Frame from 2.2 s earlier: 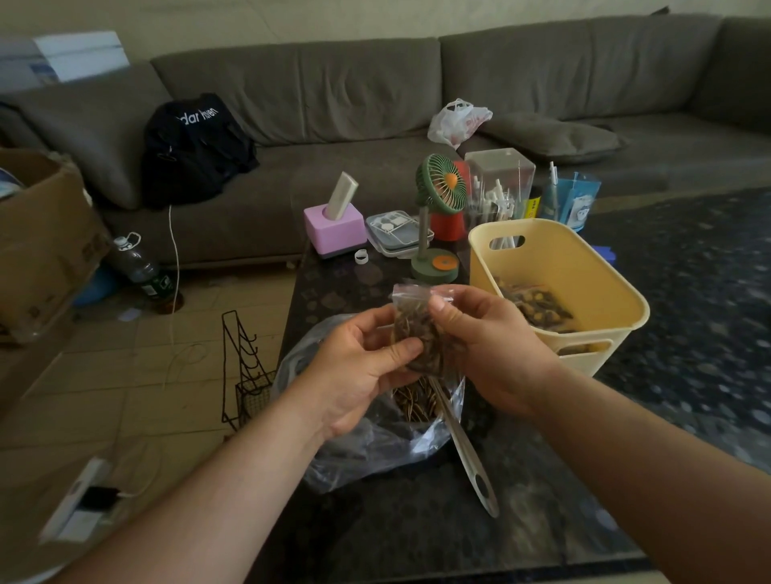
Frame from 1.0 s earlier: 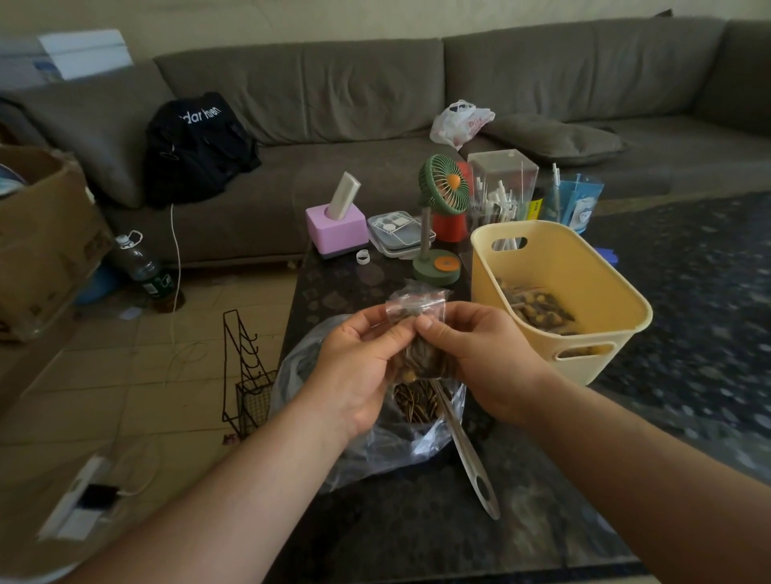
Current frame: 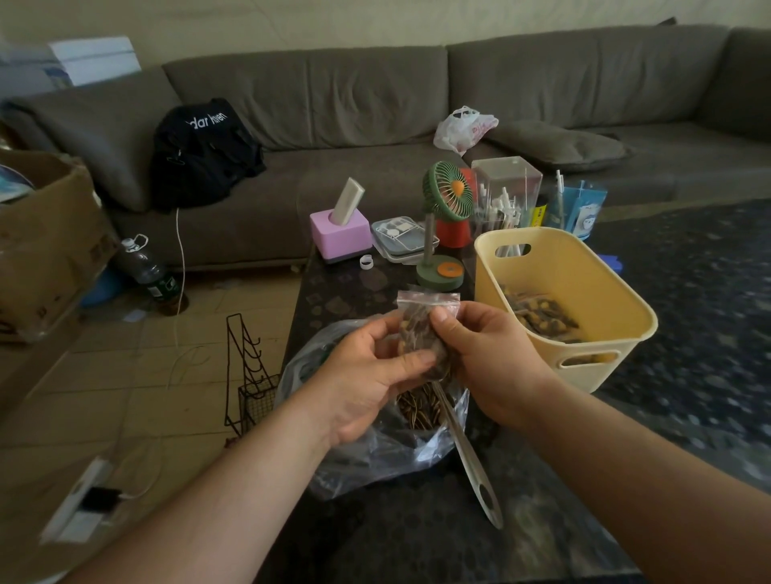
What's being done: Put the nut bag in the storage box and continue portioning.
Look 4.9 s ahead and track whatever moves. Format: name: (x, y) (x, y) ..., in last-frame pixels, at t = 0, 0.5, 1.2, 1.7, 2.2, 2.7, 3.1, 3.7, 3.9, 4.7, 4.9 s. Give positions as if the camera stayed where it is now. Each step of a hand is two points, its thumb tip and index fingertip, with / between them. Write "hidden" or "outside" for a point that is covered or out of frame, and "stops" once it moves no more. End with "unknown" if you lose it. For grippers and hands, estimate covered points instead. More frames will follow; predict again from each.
small zip bag full of nuts: (425, 334) (416, 336) (415, 348) (415, 340) (401, 310) (409, 336) (411, 336) (422, 333) (422, 336) stops
left hand: (429, 359)/(425, 320) (392, 312)/(398, 311) (391, 316)/(396, 315) (385, 310)/(396, 307) (370, 291)/(382, 291) (379, 316)/(389, 312) (378, 307)/(387, 307) (395, 309)/(400, 303) (400, 311)/(403, 300) (400, 310)/(411, 309) (405, 312)/(414, 311)
right hand: (436, 315)/(422, 323) (419, 345)/(417, 331) (436, 316)/(430, 324) (437, 312)/(435, 320) (416, 282)/(414, 288) (430, 310)/(428, 317) (433, 312)/(431, 322) (438, 305)/(438, 315) (438, 308)/(436, 318) (428, 317)/(430, 319) (432, 314)/(433, 321)

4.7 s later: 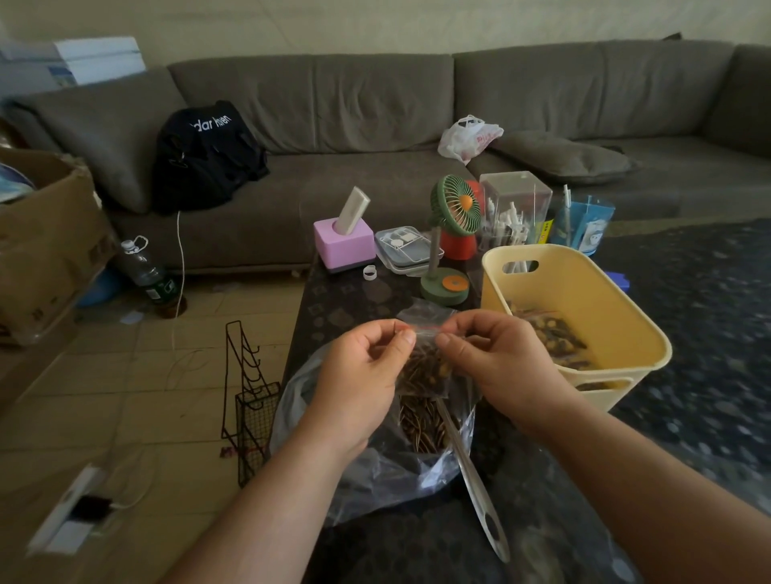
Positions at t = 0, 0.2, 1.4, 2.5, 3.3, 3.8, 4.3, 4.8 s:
small zip bag full of nuts: (424, 364) (426, 363) (427, 368) (425, 361) (420, 362) (409, 327) (417, 355) (422, 358)
left hand: (407, 331)/(418, 330) (413, 334)/(421, 332) (415, 334)/(425, 332) (413, 335)/(419, 331) (398, 326)/(407, 329) (399, 325)/(405, 314) (407, 329)/(417, 322) (407, 338)/(416, 328)
right hand: (436, 339)/(438, 341) (440, 336)/(441, 344) (431, 340)/(434, 344) (433, 335)/(435, 337) (442, 331)/(448, 342) (451, 334)/(445, 325) (428, 334)/(423, 344) (446, 316)/(436, 323)

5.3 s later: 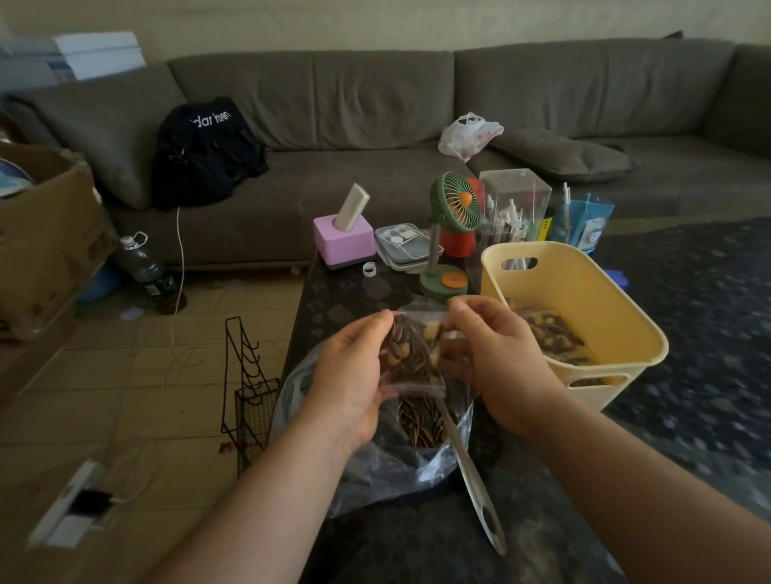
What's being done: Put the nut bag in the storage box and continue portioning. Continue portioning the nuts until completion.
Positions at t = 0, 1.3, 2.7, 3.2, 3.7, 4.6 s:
small zip bag full of nuts: (414, 353) (422, 335) (545, 295) (543, 313) (540, 316) hidden
yellow plastic storage box: (571, 319) (571, 319) (593, 336) (597, 359) (600, 361) (591, 353)
left hand: (391, 314)/(409, 319) (426, 344)/(426, 323) (553, 392)/(528, 313) (574, 424)/(521, 325) (581, 429)/(524, 330) (476, 299)/(498, 307)
right hand: (450, 305)/(441, 317) (432, 331)/(417, 338) (569, 285)/(562, 287) (581, 293)/(572, 252) (553, 320)/(543, 288) (525, 314)/(500, 307)

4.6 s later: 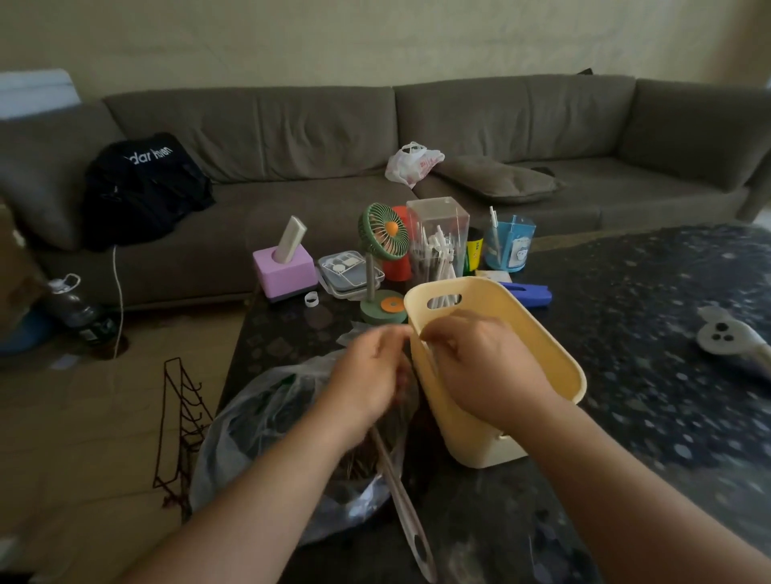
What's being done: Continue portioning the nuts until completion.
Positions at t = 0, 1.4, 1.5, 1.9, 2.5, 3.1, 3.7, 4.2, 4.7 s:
large clear plastic bag of nuts: (307, 446) (314, 451) (315, 455) (310, 456) (325, 473) (311, 486) stops
long metal spoon: (395, 484) (395, 484) (395, 484) (371, 459) (439, 577) (433, 539) stops
small clear zip bag: (357, 336) (343, 407) (329, 403) (342, 431) (324, 421) (346, 432) (356, 431) stops
left hand: (395, 326)/(418, 332) (336, 417)/(344, 414) (324, 407)/(331, 411) (331, 434)/(337, 409) (325, 419)/(325, 430) (336, 443)/(332, 450) (366, 419)/(362, 436) (349, 410)/(355, 420) (368, 447)/(350, 438)
right hand: (438, 338)/(417, 332) (374, 495)/(345, 461) (387, 496)/(370, 435) (387, 460)/(381, 423) (415, 521)/(412, 462) (365, 402)/(366, 437) (335, 462)/(355, 455) (354, 433)/(369, 446) (372, 427)/(378, 425)

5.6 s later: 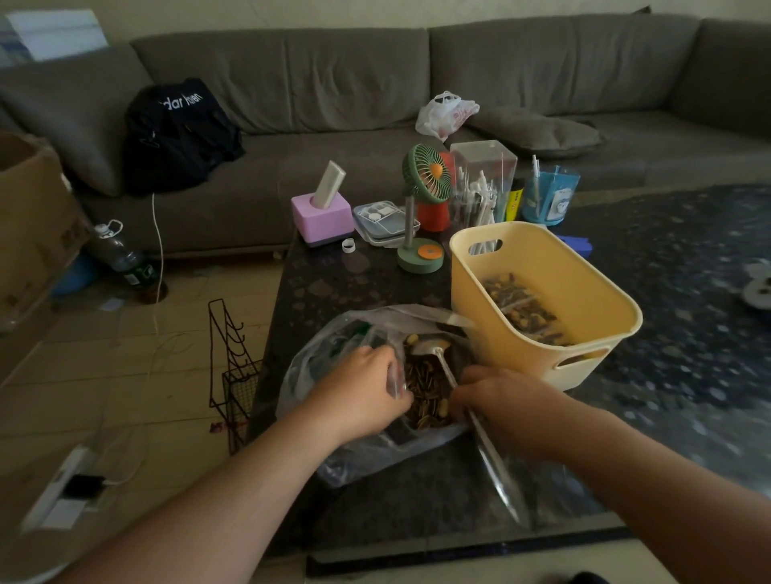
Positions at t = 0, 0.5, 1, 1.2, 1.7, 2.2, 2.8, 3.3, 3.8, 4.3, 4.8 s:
large clear plastic bag of nuts: (376, 390) (366, 367) (366, 357) (363, 359) (363, 358) (362, 364) (342, 365) (369, 336) (348, 376) (342, 380) (343, 383)
long metal spoon: (476, 427) (458, 357) (444, 362) (445, 360) (434, 364) (437, 371) (450, 378) (461, 367) (477, 354) (471, 345) (484, 326)
small clear zip bag: (395, 377) (378, 352) (367, 337) (362, 327) (363, 323) (363, 330) (365, 399) (357, 313) (355, 343) (355, 336) (351, 362)
left hand: (414, 392)/(398, 381) (375, 356)/(380, 357) (377, 335)/(370, 344) (365, 321)/(359, 335) (371, 319)/(359, 333) (377, 333)/(363, 338) (369, 432)/(369, 388) (370, 334)/(366, 317) (356, 373)/(360, 349) (369, 360)/(357, 335) (373, 388)/(373, 344)
right hand: (477, 414)/(446, 412) (442, 348)/(429, 318) (451, 388)/(417, 323) (435, 364)/(420, 327) (442, 393)/(404, 334) (429, 378)/(409, 352) (437, 368)/(426, 362) (449, 367)/(437, 373) (455, 346)/(444, 370) (457, 335)/(440, 351) (457, 322)/(439, 343)

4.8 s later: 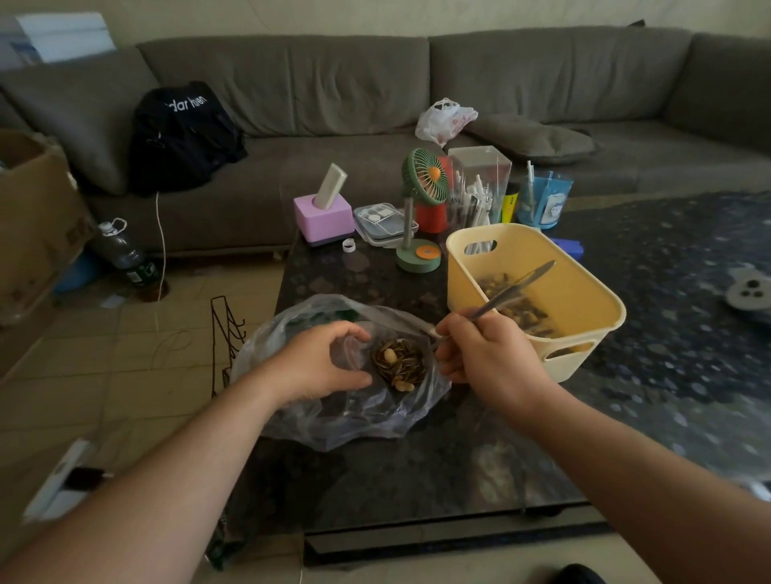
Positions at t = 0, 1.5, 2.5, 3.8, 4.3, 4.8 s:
long metal spoon: (476, 315) (418, 328) (450, 328) (439, 332) (449, 324) (435, 326)
small clear zip bag: (351, 354) (367, 341) (362, 351) (390, 374) (384, 368) (372, 350)
left hand: (372, 378)/(372, 337) (393, 357)/(381, 336) (375, 363)/(363, 347) (425, 410)/(385, 352) (416, 394)/(370, 340) (381, 365)/(362, 337)
right hand: (451, 314)/(435, 334) (403, 326)/(394, 319) (437, 332)/(443, 340) (425, 345)/(427, 356) (439, 329)/(427, 338) (426, 337)/(433, 339)

